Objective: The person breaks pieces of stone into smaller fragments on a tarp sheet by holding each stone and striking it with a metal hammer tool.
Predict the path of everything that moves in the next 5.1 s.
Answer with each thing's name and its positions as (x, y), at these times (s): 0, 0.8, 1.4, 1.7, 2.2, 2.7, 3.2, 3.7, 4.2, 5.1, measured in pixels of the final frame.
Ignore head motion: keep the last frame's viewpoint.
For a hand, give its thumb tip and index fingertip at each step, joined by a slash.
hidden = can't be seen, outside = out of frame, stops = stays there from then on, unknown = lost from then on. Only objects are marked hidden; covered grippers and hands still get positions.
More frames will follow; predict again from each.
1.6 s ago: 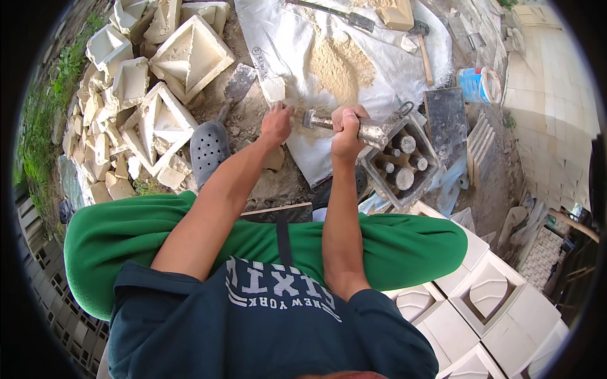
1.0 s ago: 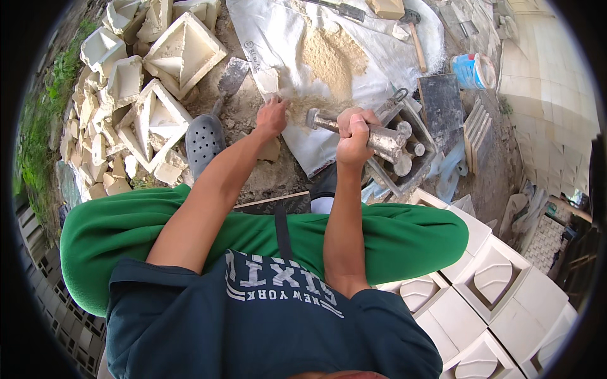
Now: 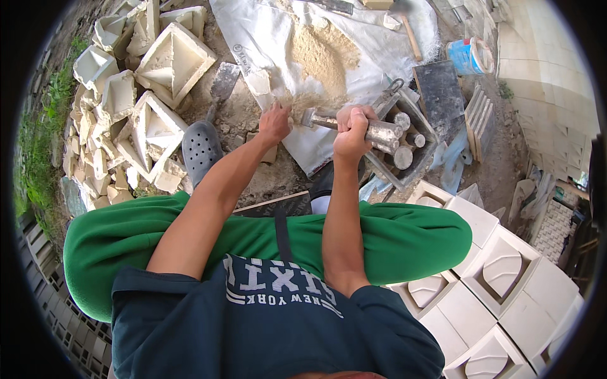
metal hammer tool: (352, 125) (326, 121) (347, 128) (343, 122) (328, 113) (330, 114) (333, 116) (368, 131) (388, 140) (387, 135)
left hand: (286, 123)/(287, 113) (283, 122)/(283, 107) (280, 121)/(283, 107) (277, 119)/(279, 104) (276, 118)/(279, 102) (274, 120)/(277, 104) (273, 119)/(276, 104) (295, 135)/(298, 120) (310, 131)/(300, 109) (313, 124)/(321, 103)
right hand: (354, 109)/(355, 124) (325, 108)/(323, 119) (348, 114)/(347, 126) (338, 109)/(334, 119) (324, 100)/(322, 110) (327, 100)/(327, 110) (323, 98)/(323, 109) (374, 115)/(373, 130) (395, 127)/(391, 137) (394, 121)/(390, 131)

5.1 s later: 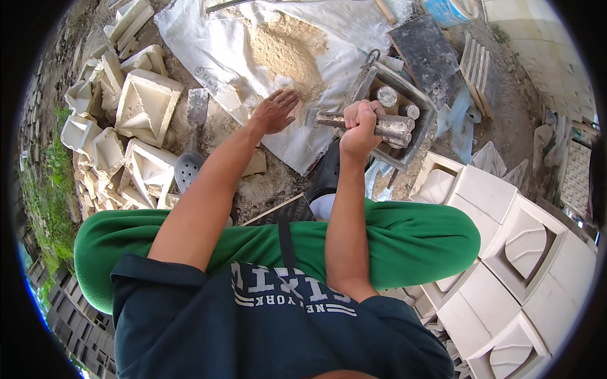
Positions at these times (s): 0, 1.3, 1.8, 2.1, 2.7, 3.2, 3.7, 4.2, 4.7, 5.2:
metal hammer tool: (359, 123) (358, 126) (356, 126) (359, 126) (360, 127) (380, 145) (392, 151) (388, 150) (385, 149) (385, 144)
left hand: (296, 122)/(299, 99) (264, 112)/(266, 101) (260, 105)/(265, 94) (272, 123)/(276, 116) (257, 126)/(261, 115) (251, 136)/(250, 134) (281, 121)/(277, 125) (277, 113)/(283, 111) (266, 109)/(281, 105) (237, 105)/(235, 108)
right hand: (364, 105)/(362, 118) (367, 107)/(365, 118) (365, 105)/(366, 120) (370, 107)/(372, 121) (373, 107)/(374, 121) (425, 133)/(417, 148) (434, 140)/(429, 154) (428, 136)/(420, 152) (421, 131)/(416, 148) (414, 125)/(409, 141)

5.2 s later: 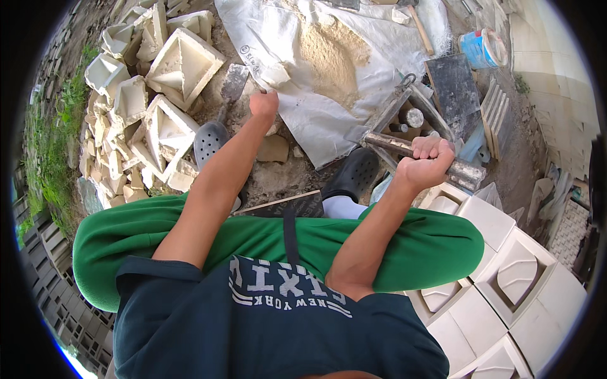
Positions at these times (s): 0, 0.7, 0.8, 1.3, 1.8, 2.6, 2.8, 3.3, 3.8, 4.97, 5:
metal hammer tool: (415, 153) (394, 117) (386, 101) (367, 97) (377, 151) (385, 140) (378, 130) (348, 102) (338, 104) (333, 109) (335, 111)
flat white stone piece: (275, 75) (275, 75) (275, 75) (268, 72) (299, 107) (301, 104) (307, 108) stops
left hand: (271, 92)/(266, 95) (283, 95)/(279, 84) (301, 124)/(303, 111) (284, 90)/(285, 70) (298, 118)/(311, 95) (298, 116)/(302, 95) (301, 117)/(304, 97) (297, 116)/(295, 99) (284, 110)/(285, 92) (278, 111)/(279, 96) (278, 109)/(279, 95)
right hand: (444, 141)/(437, 153) (403, 104)/(403, 118) (392, 81)/(392, 96) (377, 80)/(377, 97) (401, 139)/(394, 153) (437, 126)/(424, 154) (437, 117)/(424, 143) (358, 83)/(360, 102) (346, 80)/(343, 95) (336, 84)/(334, 98) (340, 82)/(338, 96)

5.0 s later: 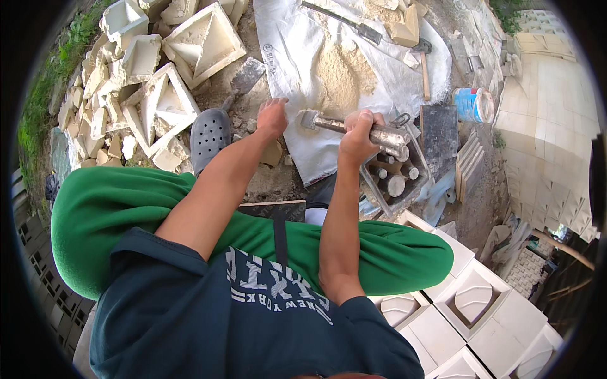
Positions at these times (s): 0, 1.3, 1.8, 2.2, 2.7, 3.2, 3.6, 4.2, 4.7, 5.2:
metal hammer tool: (356, 130) (381, 137) (381, 142) (366, 139) (364, 135) (361, 139) (389, 150) (385, 146) (399, 156) (381, 143)
left hand: (282, 111)/(286, 97) (302, 122)/(297, 105) (300, 125)/(302, 103) (297, 122)/(299, 102) (294, 115)/(295, 99) (296, 114)/(293, 96) (298, 111)/(293, 96) (309, 111)/(321, 104) (300, 104)/(314, 97) (287, 114)/(289, 104)
right hand: (367, 107)/(362, 118) (396, 123)/(390, 137) (397, 127)/(393, 141) (375, 125)/(374, 139) (377, 122)/(374, 135) (371, 122)/(369, 136) (404, 141)/(399, 148) (395, 133)/(389, 142) (410, 145)/(404, 152) (391, 126)/(385, 134)

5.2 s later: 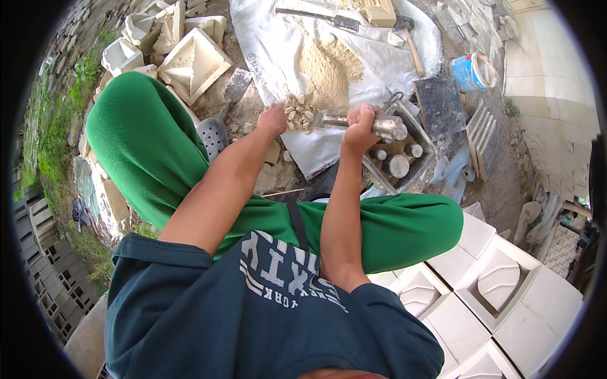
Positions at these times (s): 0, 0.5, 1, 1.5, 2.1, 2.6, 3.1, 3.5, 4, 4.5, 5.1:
metal hammer tool: (358, 123) (351, 116) (356, 114) (347, 126) (350, 123) (343, 109) (341, 101) (346, 108) (352, 112) (357, 119) (348, 119)
left hand: (282, 117)/(283, 108) (286, 117)/(275, 110) (283, 120)/(275, 115) (293, 130)/(288, 131) (299, 130)/(295, 129) (300, 130)/(295, 129) (300, 130)/(294, 130) (303, 136)/(298, 137) (303, 134)/(299, 136) (297, 130)/(293, 131) (299, 131)/(294, 129)
right hand: (366, 104)/(361, 113) (363, 98)/(360, 109) (371, 98)/(367, 111) (355, 107)/(356, 124) (354, 102)/(353, 116) (354, 93)/(352, 103) (349, 86)/(346, 97) (359, 91)/(357, 105) (372, 95)/(370, 110) (369, 103)/(369, 117) (357, 103)/(355, 114)

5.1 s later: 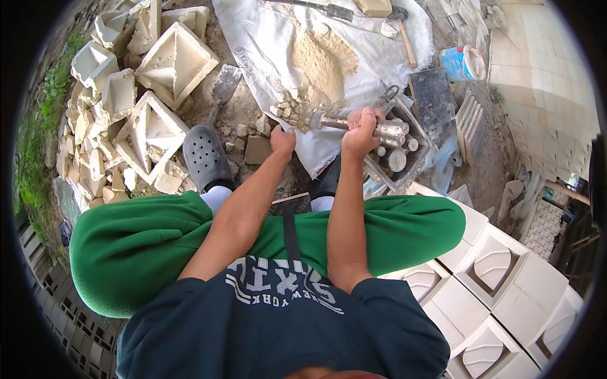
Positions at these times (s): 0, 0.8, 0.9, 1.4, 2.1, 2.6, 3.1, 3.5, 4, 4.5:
metal hammer tool: (358, 126) (363, 133) (354, 128) (354, 123) (384, 136) (371, 136) (360, 127) (359, 133) (364, 124) (361, 123)
right hand: (367, 109)/(365, 121) (378, 114)/(377, 128) (361, 108)/(361, 120) (366, 104)/(366, 118) (392, 117)/(389, 132) (378, 115)/(377, 127) (366, 108)/(366, 125) (365, 116)/(364, 127) (367, 106)/(365, 115) (373, 110)/(370, 119)

